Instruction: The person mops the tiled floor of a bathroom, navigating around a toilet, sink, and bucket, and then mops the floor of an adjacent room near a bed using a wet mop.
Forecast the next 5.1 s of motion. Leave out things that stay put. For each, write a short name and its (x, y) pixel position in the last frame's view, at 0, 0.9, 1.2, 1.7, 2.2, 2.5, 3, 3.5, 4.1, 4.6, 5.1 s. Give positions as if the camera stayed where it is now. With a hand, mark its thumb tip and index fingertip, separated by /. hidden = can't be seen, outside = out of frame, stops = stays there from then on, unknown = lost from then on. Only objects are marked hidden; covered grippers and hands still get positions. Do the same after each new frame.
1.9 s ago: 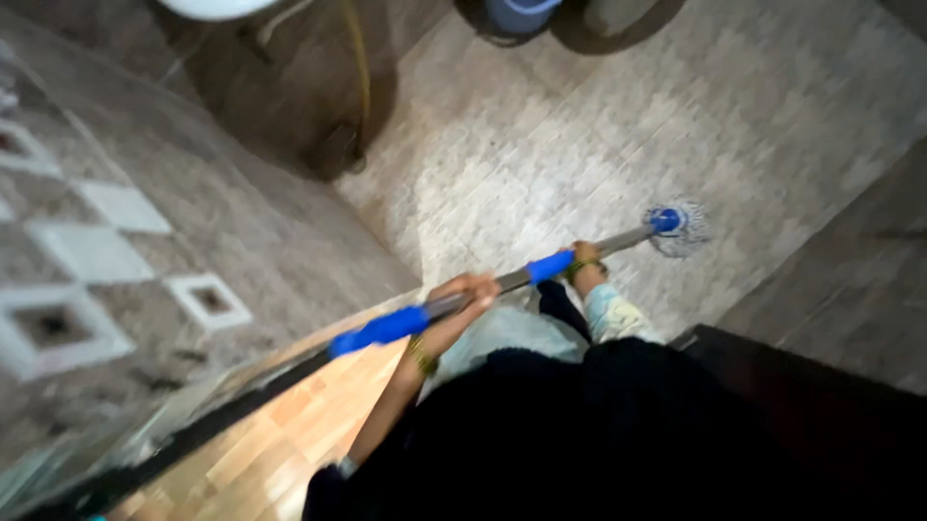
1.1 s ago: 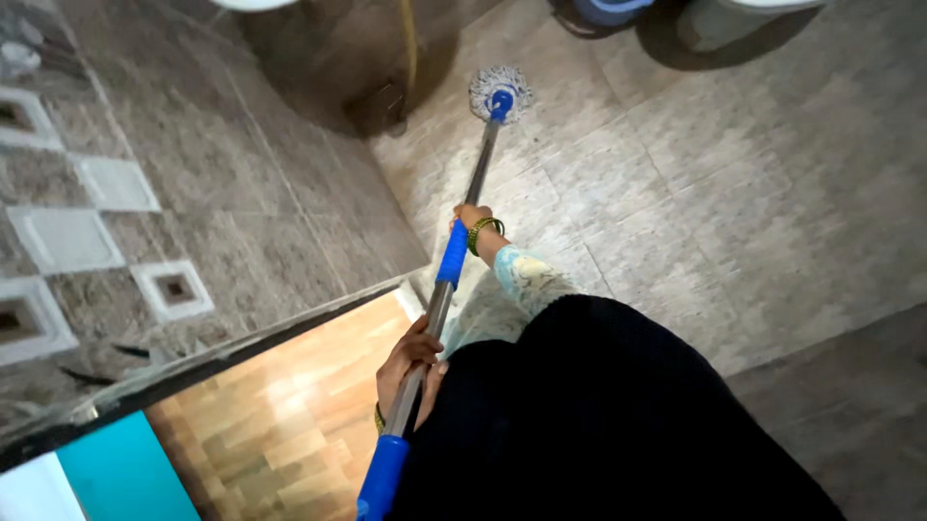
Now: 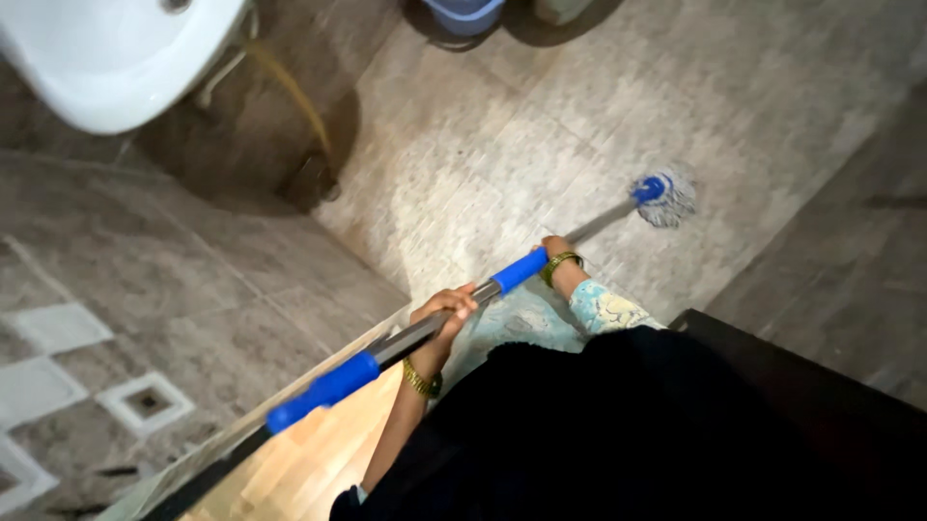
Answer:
string mop with steel pole and blue grips: (519, 271) (483, 251) (586, 249) (675, 244) (500, 244) (473, 225) (612, 173) (720, 163) (618, 119) (708, 77) (842, 85)
left hand: (467, 312)/(466, 313) (504, 343)/(501, 333) (603, 342)/(598, 336) (663, 298)/(665, 298) (492, 335)/(488, 332) (499, 309)/(486, 307) (633, 239)/(626, 234) (732, 173)/(728, 172) (660, 174)/(651, 181) (791, 110)/(783, 99) (844, 101)/(846, 99)
right hand: (543, 228)/(537, 234) (467, 209)/(468, 215) (577, 195)/(576, 202) (675, 209)/(668, 212) (498, 192)/(498, 197) (456, 185)/(458, 193) (597, 137)/(597, 147) (722, 144)/(717, 150) (590, 91)/(589, 99) (661, 66)/(660, 72) (826, 66)/(822, 70)

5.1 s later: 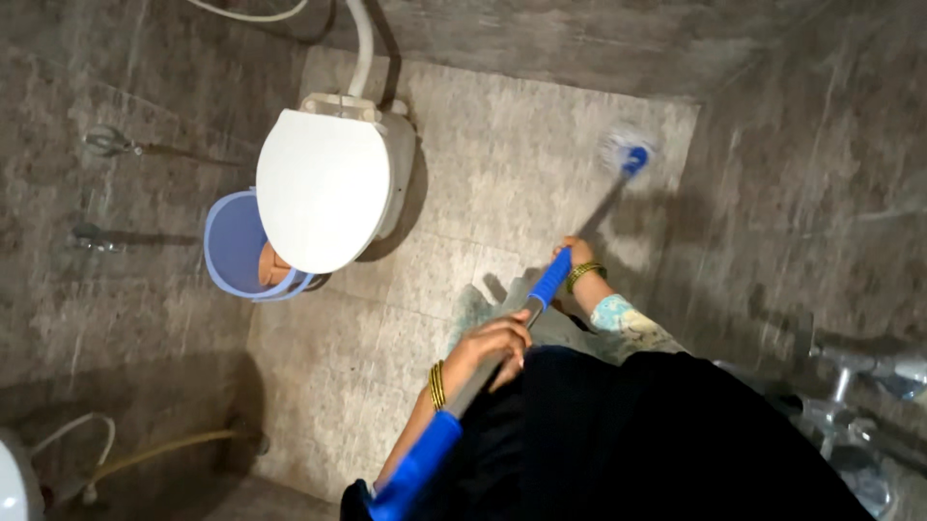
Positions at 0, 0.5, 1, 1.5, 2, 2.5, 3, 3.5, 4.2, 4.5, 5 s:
string mop with steel pole and blue grips: (550, 279) (484, 226) (397, 273) (419, 394) outside (257, 433) (215, 422) (289, 443) (317, 511) outside outside
left hand: (516, 355)/(513, 358) (474, 300)/(468, 301) (418, 332)/(406, 342) (433, 479)/(431, 495) outside (264, 439)/(243, 444) (201, 450)/(202, 455) (229, 436)/(237, 444) outside outside outside
right hand: (559, 227)/(557, 232) (482, 183)/(484, 190) (387, 245)/(390, 248) (411, 360)/(417, 361) (404, 494)/(411, 491) (266, 434)/(272, 431) (232, 401)/(242, 394) (331, 446)/(335, 435) (386, 484)/(387, 478) (326, 502)/(330, 493) (325, 500)/(328, 492)

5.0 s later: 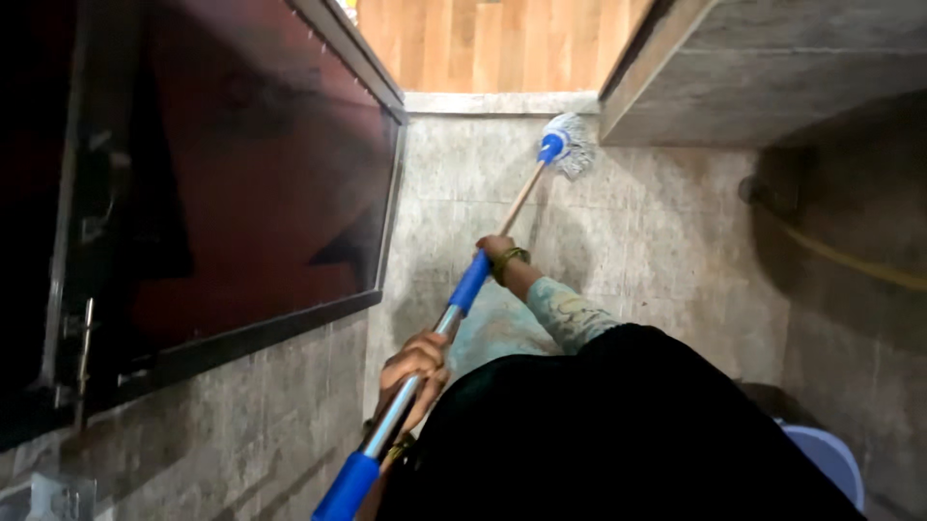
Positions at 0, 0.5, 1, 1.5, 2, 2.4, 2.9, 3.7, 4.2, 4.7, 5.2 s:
string mop with steel pole and blue grips: (469, 282) (389, 325) (489, 260) (430, 281) (446, 254) (496, 268) (410, 326) (532, 291) (552, 299) (361, 401) (422, 337)
left hand: (452, 369)/(435, 376) (401, 414)/(384, 425) (478, 337)/(460, 340) (409, 364)/(399, 375) (478, 331)/(455, 337) (490, 332)/(469, 336) (367, 424)/(359, 426) (525, 366)/(508, 356) (508, 337)/(500, 340) outside (369, 416)/(358, 416)
right hand: (476, 236)/(477, 239) (390, 283)/(391, 289) (496, 220)/(494, 225) (435, 249)/(434, 249) (424, 225)/(421, 230) (501, 236)/(507, 240) (423, 293)/(425, 293) (532, 258)/(529, 264) (574, 278)/(582, 285) (378, 339)/(414, 328) (441, 300)/(459, 306)

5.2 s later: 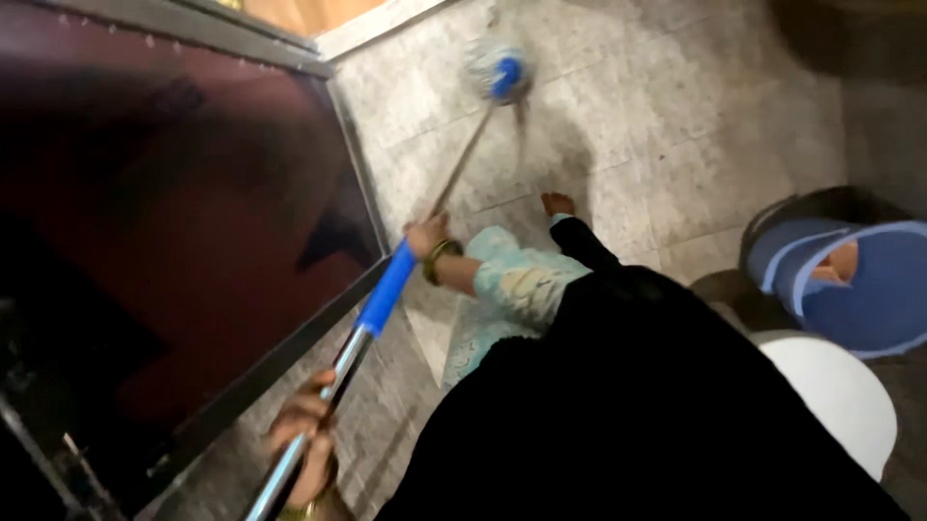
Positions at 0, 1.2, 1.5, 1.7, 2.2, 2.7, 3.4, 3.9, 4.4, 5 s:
string mop with steel pole and blue grips: (387, 288) (355, 363) (357, 353) (411, 284) (674, 89) (678, 104) (432, 272) (477, 138) (520, 66) (379, 113)
left hand: (331, 430)/(322, 433) (350, 505)/(351, 506) (330, 506)/(334, 517) (370, 428)/(358, 445) (668, 158)/(647, 156) (631, 149)/(626, 145) (468, 389)/(458, 398) (499, 252)/(481, 259) (517, 166)/(498, 167) (409, 205)/(398, 218)
right hand: (407, 221)/(434, 214) (354, 284)/(384, 254) (357, 271)/(383, 252) (420, 207)/(433, 208) (682, 53)/(672, 63) (701, 66)/(715, 79) (407, 211)/(421, 187) (462, 77)/(469, 71) (526, 12)/(532, 12) (377, 72)/(388, 59)

